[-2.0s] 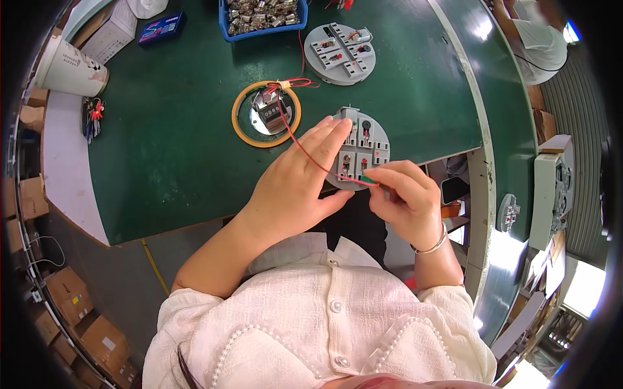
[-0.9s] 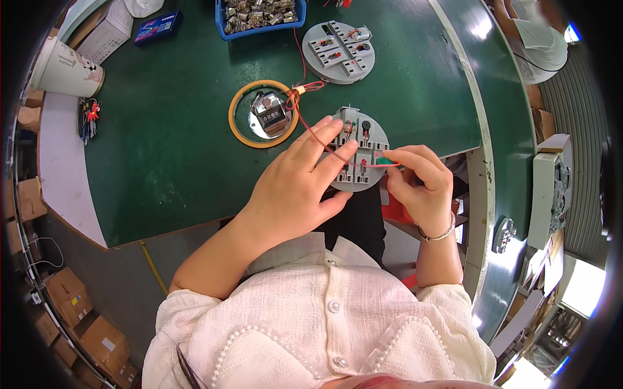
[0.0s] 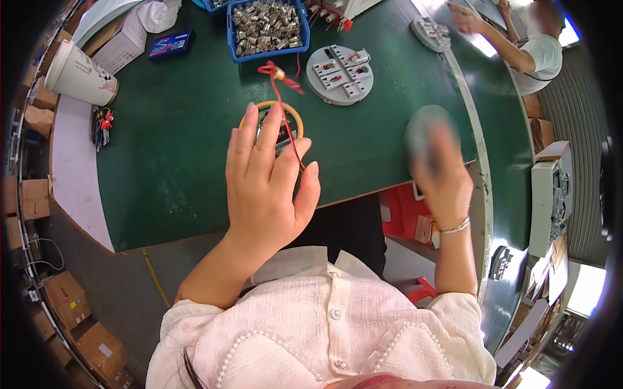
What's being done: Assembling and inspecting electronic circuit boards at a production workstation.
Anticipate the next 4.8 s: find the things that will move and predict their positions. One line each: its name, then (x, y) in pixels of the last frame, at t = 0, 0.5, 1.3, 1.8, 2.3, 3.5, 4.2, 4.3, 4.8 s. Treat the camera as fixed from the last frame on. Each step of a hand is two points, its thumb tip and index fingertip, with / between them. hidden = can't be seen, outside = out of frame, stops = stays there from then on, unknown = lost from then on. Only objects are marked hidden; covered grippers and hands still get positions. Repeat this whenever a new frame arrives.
round grey circuit board: (432, 142) (507, 137) (535, 171) stops
round grey circuit board: (340, 74) (340, 74) (342, 74) (352, 162) (328, 157) (345, 159) (345, 157) (345, 157) (352, 166)
round grey circuit board: (430, 34) (430, 34) (415, 148) (456, 160) (415, 169) (408, 141) (413, 146) stops
green test plug with red wire: hidden hidden (276, 186) (276, 186) (276, 186) (276, 186) (330, 195) (338, 188) (373, 157)
left hand: (309, 167)/(301, 143) (301, 167)/(289, 144) (362, 139)/(358, 93) (345, 215)/(361, 189) (322, 180)/(316, 150) (329, 194)/(353, 167) (298, 210)/(315, 191) (315, 200)/(333, 185) (354, 203)/(359, 158)
right hand: (421, 161)/(433, 130) (473, 96)/(478, 81) (403, 175)/(414, 151) (442, 177)/(462, 154) (422, 195)/(410, 180) (407, 174)/(409, 147) (324, 209)/(319, 180) (340, 190)/(337, 161) (379, 167)/(379, 150)

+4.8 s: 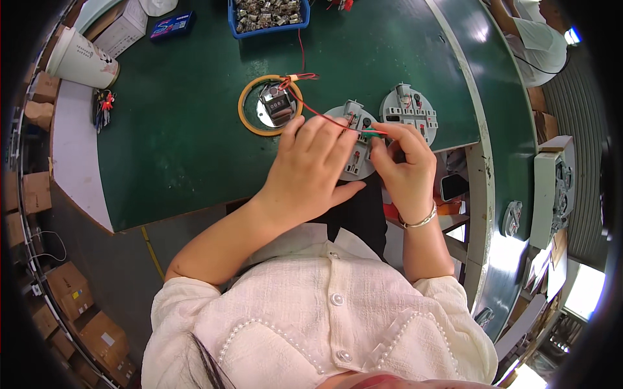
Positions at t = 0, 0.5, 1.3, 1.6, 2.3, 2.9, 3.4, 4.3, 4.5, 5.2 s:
round grey circuit board: (349, 142) (352, 144) (360, 141) (359, 143) (357, 142) (357, 139) (360, 136) (371, 158) (375, 172) (510, 139)
green test plug with red wire: (370, 133) (362, 140) (348, 169) (360, 171) (393, 143) (385, 157) (431, 110) (407, 110) stops
left hand: (351, 180)/(355, 131) (348, 183)/(347, 120) (346, 179)/(355, 126) (349, 180)/(357, 131) (350, 184)/(359, 139) (351, 183)/(360, 138) (349, 184)/(360, 137) (344, 199)/(357, 159) (346, 212)/(356, 180) (291, 131)/(270, 83)
right hand: (376, 143)/(376, 125) (369, 146)/(368, 128) (354, 178)/(350, 162) (364, 180)/(362, 164) (395, 155)/(394, 137) (393, 166)/(389, 149) (435, 125)/(431, 109) (417, 118)/(412, 100) (420, 142)/(418, 108) (517, 138)/(523, 140)

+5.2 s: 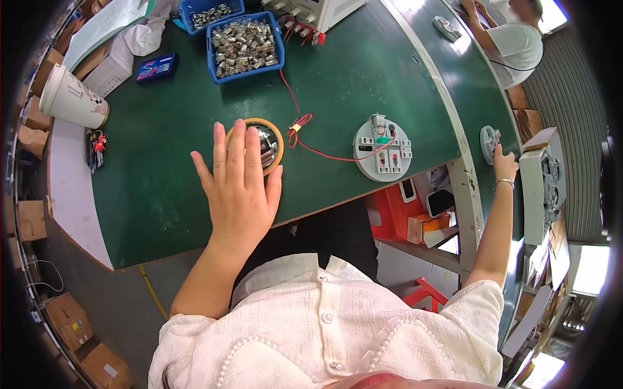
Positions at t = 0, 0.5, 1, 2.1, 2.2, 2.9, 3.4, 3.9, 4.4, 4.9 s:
round grey circuit board: (490, 145) (504, 263) stops
round grey circuit board: (383, 150) (365, 153) (353, 152) (353, 155) (354, 155) (355, 155) (351, 154) stops
green test plug with red wire: (384, 141) (359, 146) (354, 178) (366, 179) (365, 180) (384, 162) (380, 163) (381, 162) (382, 161) (408, 150)
left hand: (277, 171)/(253, 129) (340, 213)/(344, 184) (338, 198)/(336, 173) stops
right hand: (497, 142)/(504, 143) (371, 152)/(366, 136) (362, 188)/(355, 173) (375, 188)/(368, 174) (376, 186)/(368, 172) (394, 168)/(386, 152) (391, 173)/(382, 157) (391, 171)/(383, 156) (389, 171)/(382, 155) (403, 161)/(399, 148)

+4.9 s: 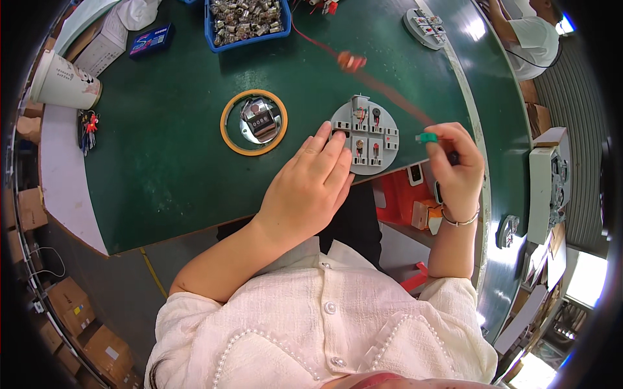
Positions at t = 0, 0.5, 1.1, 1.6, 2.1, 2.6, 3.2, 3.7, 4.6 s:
round grey circuit board: (364, 137) (363, 138) (363, 136) (380, 129) (498, 111) (527, 184) stops
round grey circuit board: (425, 28) (425, 28) (425, 28) (425, 28) (425, 28) (425, 27) (395, 146) (398, 113) (330, 143)
green test plug with red wire: (427, 138) (398, 144) (393, 145) (359, 185) (359, 185) (359, 185) (359, 185) (359, 185) hidden
left hand: (345, 177)/(348, 152) (344, 177)/(348, 151) (344, 176)/(347, 151) (301, 201)/(299, 171) (270, 145)/(257, 103) (255, 153)/(236, 115) (380, 185)/(397, 154) (372, 128)/(369, 103) (298, 172)/(287, 126)
right hand: (419, 148)/(416, 133) (405, 154)/(401, 137) (404, 154)/(396, 136) (375, 165)/(381, 129) (477, 124)/(486, 114) (427, 43)/(432, 29) (417, 181)/(416, 153) (412, 188)/(415, 162) (326, 200)/(329, 189)

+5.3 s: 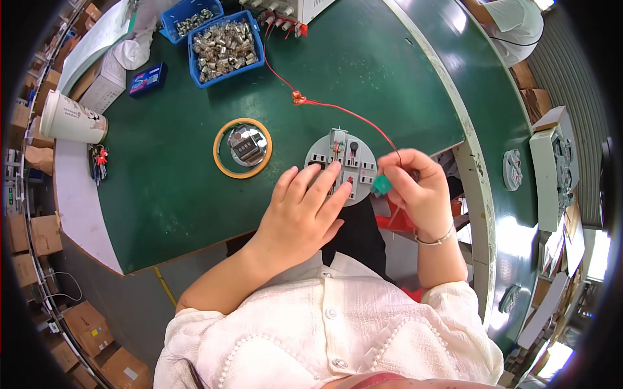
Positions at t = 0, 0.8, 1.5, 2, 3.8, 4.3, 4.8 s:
green test plug with red wire: (382, 184) (346, 166) (333, 161) (331, 196) (369, 164) (370, 178) (373, 161)
left hand: (334, 217)/(346, 188) (339, 211)/(330, 174) (335, 207)/(322, 182) (337, 209)/(321, 187) (334, 208)/(339, 170) (338, 208)/(339, 170) (320, 201)/(310, 160)
right hand: (388, 168)/(381, 162) (362, 173)/(357, 155) (349, 172)/(345, 157) (347, 202)/(342, 188) (384, 173)/(379, 158) (384, 186)/(378, 172) (379, 166)/(379, 151)

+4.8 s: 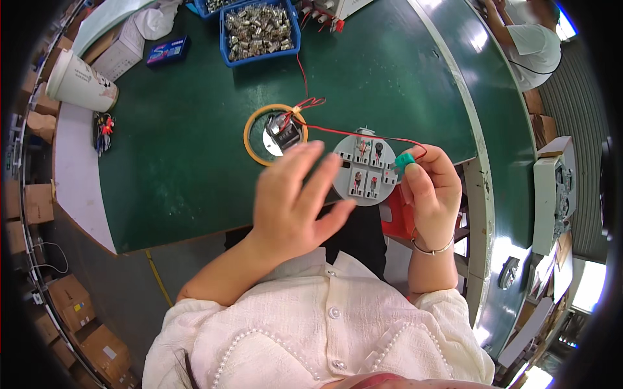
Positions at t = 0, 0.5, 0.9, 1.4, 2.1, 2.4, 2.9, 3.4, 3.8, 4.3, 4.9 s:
round grey circuit board: (364, 168) (364, 168) (371, 162) (455, 117) (531, 176) stops
round grey circuit board: hidden hidden hidden (442, 20) (442, 20) (442, 20) (425, 74) (453, 174) (400, 150) (336, 150) (356, 184)
green test plug with red wire: (404, 160) (358, 167) (398, 171) (398, 171) (398, 171) (398, 171) (398, 171) (398, 171) (398, 171) (373, 162) (389, 145)
chrome tally counter: (281, 133) (291, 131) (292, 132) (298, 130) (286, 128) (248, 127) stops
left hand: (339, 195)/(340, 152) (288, 153)/(278, 109) (306, 165)/(280, 117) (285, 120)/(284, 96) (273, 140)/(279, 110) (253, 145)/(257, 112) (352, 203)/(361, 167) (385, 205)/(414, 174) (325, 149)/(314, 102) (297, 184)/(293, 129) (327, 201)/(348, 180)
right hand: (403, 167)/(405, 152) (357, 176)/(359, 156) (372, 202)/(377, 164) (445, 138)/(452, 115) (410, 156)/(408, 135) (426, 54)/(423, 38) (421, 116)/(413, 89) (423, 194)/(426, 172) (422, 202)/(445, 176) (373, 170)/(369, 153) (393, 146)/(390, 140)

